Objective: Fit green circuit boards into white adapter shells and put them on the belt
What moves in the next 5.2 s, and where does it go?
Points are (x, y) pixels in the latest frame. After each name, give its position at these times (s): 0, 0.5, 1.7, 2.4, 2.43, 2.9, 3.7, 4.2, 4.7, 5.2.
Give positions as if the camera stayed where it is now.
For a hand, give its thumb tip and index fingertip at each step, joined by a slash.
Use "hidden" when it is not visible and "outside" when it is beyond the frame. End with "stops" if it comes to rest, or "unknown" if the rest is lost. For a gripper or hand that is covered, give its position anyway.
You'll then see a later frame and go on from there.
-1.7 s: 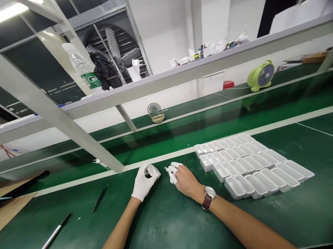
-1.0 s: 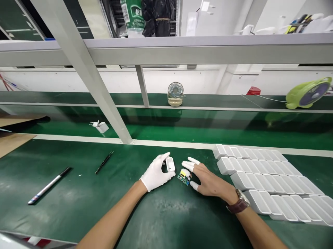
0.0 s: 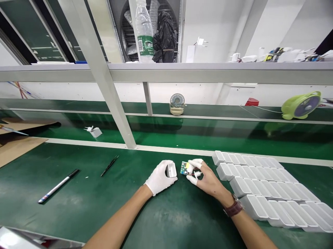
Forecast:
green circuit board with white plug cap: (186, 169) (184, 170) (179, 172) (179, 173) (179, 173) (179, 172) (182, 169) (180, 172) (180, 173) (181, 169)
left hand: (173, 177)/(173, 164) (175, 179)/(176, 161) (175, 177)/(177, 164) (175, 177)/(178, 165) (175, 177)/(178, 165) (176, 177)/(178, 165) (176, 184)/(172, 157) (178, 183)/(177, 164) (178, 182)/(177, 166) (174, 178)/(172, 161)
right hand: (191, 176)/(188, 161) (189, 176)/(187, 164) (188, 180)/(184, 166) (188, 180)/(183, 167) (188, 180)/(182, 168) (188, 180)/(182, 167) (189, 176)/(189, 162) (188, 180)/(188, 167) (188, 181)/(186, 169) (189, 177)/(188, 165)

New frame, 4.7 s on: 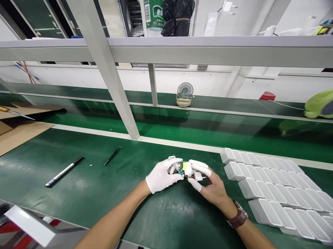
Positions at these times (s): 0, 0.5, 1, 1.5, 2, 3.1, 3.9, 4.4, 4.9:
white adapter shell: (172, 163) (174, 164) (177, 169) (177, 170) (178, 170) (182, 170) (179, 175) (177, 173) (180, 174)
green circuit board with white plug cap: (185, 169) (187, 165) (183, 169) (182, 170) (183, 169) (180, 166) (179, 168) (175, 167) (178, 166)
left hand: (182, 178)/(182, 161) (178, 173)/(176, 155) (177, 171)/(181, 158) (179, 171)/(181, 160) (179, 171)/(182, 160) (184, 174)/(184, 165) (181, 169)/(182, 158) (175, 163)/(177, 155) (180, 166)/(180, 159)
right hand: (193, 179)/(193, 166) (195, 175)/(195, 162) (192, 179)/(190, 165) (191, 180)/(188, 166) (192, 179)/(188, 166) (191, 177)/(187, 168) (188, 181)/(181, 172) (184, 178)/(177, 170) (183, 178)/(180, 167)

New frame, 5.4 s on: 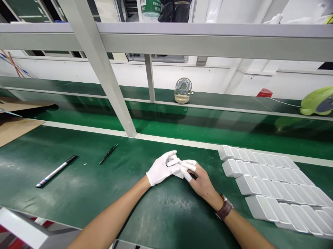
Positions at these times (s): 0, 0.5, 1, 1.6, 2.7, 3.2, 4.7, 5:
white adapter shell: (178, 171) (180, 168) (179, 169) (182, 168) (197, 167) (195, 167) (204, 123) (204, 123)
green circuit board with white plug cap: (174, 161) (175, 158) (173, 159) (181, 162) (190, 158) (196, 155) (202, 119) (202, 119)
left hand: (180, 170)/(177, 153) (185, 178)/(183, 159) (187, 178)/(184, 160) (180, 171)/(179, 162) (184, 172)/(183, 159) (182, 170)/(181, 157) (197, 214)/(208, 218) (176, 156)/(178, 158)
right hand: (184, 172)/(181, 165) (188, 165)/(183, 163) (188, 165)/(181, 163) (185, 173)/(179, 165) (192, 162)/(185, 160) (189, 167)/(186, 161) (195, 162)/(190, 157) (194, 163)/(190, 158)

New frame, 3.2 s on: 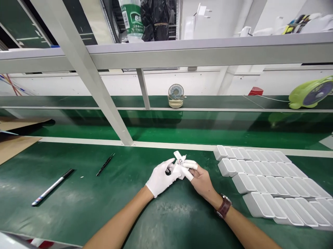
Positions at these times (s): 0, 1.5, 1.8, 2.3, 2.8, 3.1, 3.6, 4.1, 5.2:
white adapter shell: (180, 170) (180, 129) stops
green circuit board with white plug cap: (178, 158) (176, 126) stops
white adapter shell: (224, 167) (224, 167) (224, 167) (224, 167) (224, 162) (212, 159) (194, 157) (194, 157) (171, 155)
left hand: (178, 174)/(177, 161) (192, 217)/(205, 221) (171, 161)/(174, 162) (180, 153)/(178, 151) (229, 176)/(231, 166) (218, 164)/(210, 165) (212, 149)/(208, 138) (226, 154)/(222, 139) (175, 158)/(171, 148)
right hand: (184, 171)/(181, 165) (190, 166)/(186, 160) (190, 166)/(186, 161) (182, 179)/(177, 177) (178, 182)/(174, 178) (178, 182)/(176, 177) (178, 183)/(178, 179) (177, 182)/(179, 179) (178, 183)/(176, 180)

